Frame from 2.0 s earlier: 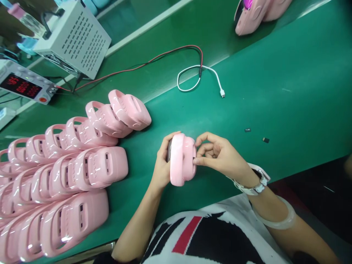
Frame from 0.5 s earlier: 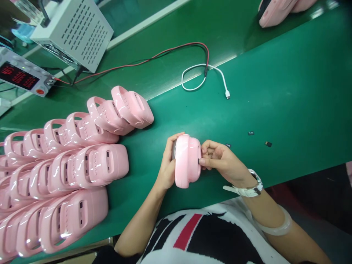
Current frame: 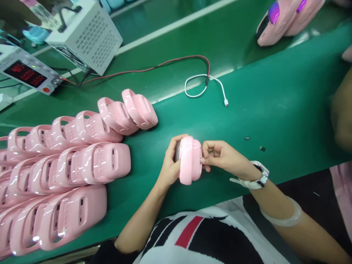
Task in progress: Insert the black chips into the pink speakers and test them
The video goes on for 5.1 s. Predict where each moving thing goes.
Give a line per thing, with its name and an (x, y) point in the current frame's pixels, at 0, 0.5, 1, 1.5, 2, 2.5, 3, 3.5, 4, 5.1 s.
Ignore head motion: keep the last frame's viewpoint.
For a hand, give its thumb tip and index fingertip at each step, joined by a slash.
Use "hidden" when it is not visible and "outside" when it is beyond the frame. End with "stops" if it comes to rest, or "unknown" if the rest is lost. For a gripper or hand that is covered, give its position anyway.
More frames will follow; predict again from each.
pink speaker: (189, 159) (190, 164) (189, 167) (192, 175) stops
pink speaker: (140, 109) (139, 117) (206, 118) (212, 117) (212, 117) (212, 118) (212, 120) (212, 119) (213, 121) hidden
pink speaker: (117, 117) (117, 117) (117, 117) (117, 117) (117, 117) (117, 117) (117, 117) (117, 117) (117, 117) (121, 128)
small black chip: hidden (226, 167) (226, 167) (227, 165) (224, 120) (225, 119) (223, 120) (222, 120) hidden hidden
left hand: (192, 157)/(188, 140) (189, 161)/(187, 141) (189, 164)/(192, 145) (185, 170)/(188, 125) (188, 167)/(202, 119) (208, 109)/(208, 97) (214, 108)/(216, 99) stops
right hand: (198, 165)/(211, 158) (121, 117)/(133, 113) (195, 115)/(206, 120) (231, 164)/(228, 165) (228, 119)/(229, 121) (226, 119)/(228, 120) (221, 120)/(230, 119) (224, 120)/(226, 120) (226, 117)/(230, 111) (83, 125)/(97, 133)

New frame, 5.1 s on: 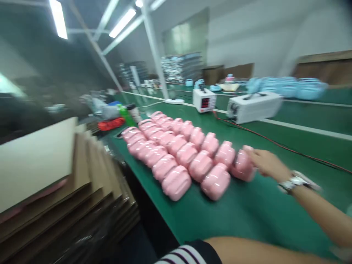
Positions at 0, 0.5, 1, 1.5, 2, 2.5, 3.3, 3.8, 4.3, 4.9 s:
pink speaker: (244, 164) (330, 263) hidden outside outside outside outside outside outside outside

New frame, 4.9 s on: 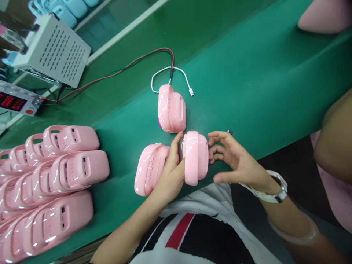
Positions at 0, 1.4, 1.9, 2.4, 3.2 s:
pink speaker: (194, 157) hidden (136, 121) (136, 120) (137, 123)
pink speaker: (81, 172) (100, 131) (185, 158) (188, 159) (188, 159)
small black chip: (230, 132) (230, 132) (230, 132) (228, 133) (199, 161)
left hand: (195, 153)/(187, 132) (128, 114)/(135, 109) (131, 114)/(130, 110) (133, 113)/(132, 109) (197, 174)/(184, 133)

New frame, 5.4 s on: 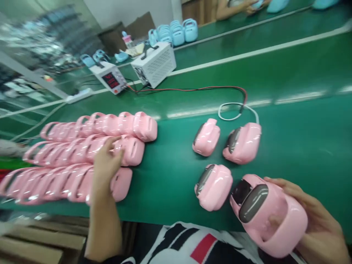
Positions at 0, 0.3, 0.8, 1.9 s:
pink speaker: (268, 215) (331, 172) (323, 164) (334, 170)
pink speaker: (129, 150) (164, 160) (182, 165) (182, 165)
left hand: (129, 148)/(123, 136) (164, 159)/(158, 140) (215, 197)/(215, 174) (299, 182)/(298, 179)
right hand: (278, 210)/(292, 187) (337, 171)/outside (325, 156)/(344, 140) outside

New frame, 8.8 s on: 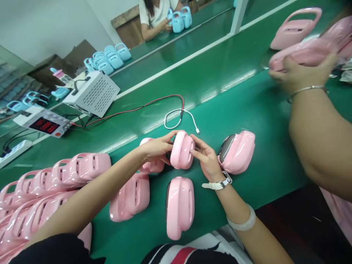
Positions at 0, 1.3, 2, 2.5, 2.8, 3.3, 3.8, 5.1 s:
right hand: (189, 149)/(190, 136) (187, 161)/(191, 139) (199, 170)/(200, 171) (173, 160)/(180, 158) (177, 158)/(185, 161) (190, 162)/(193, 158) (201, 187)/(200, 187) (190, 155)/(185, 158)

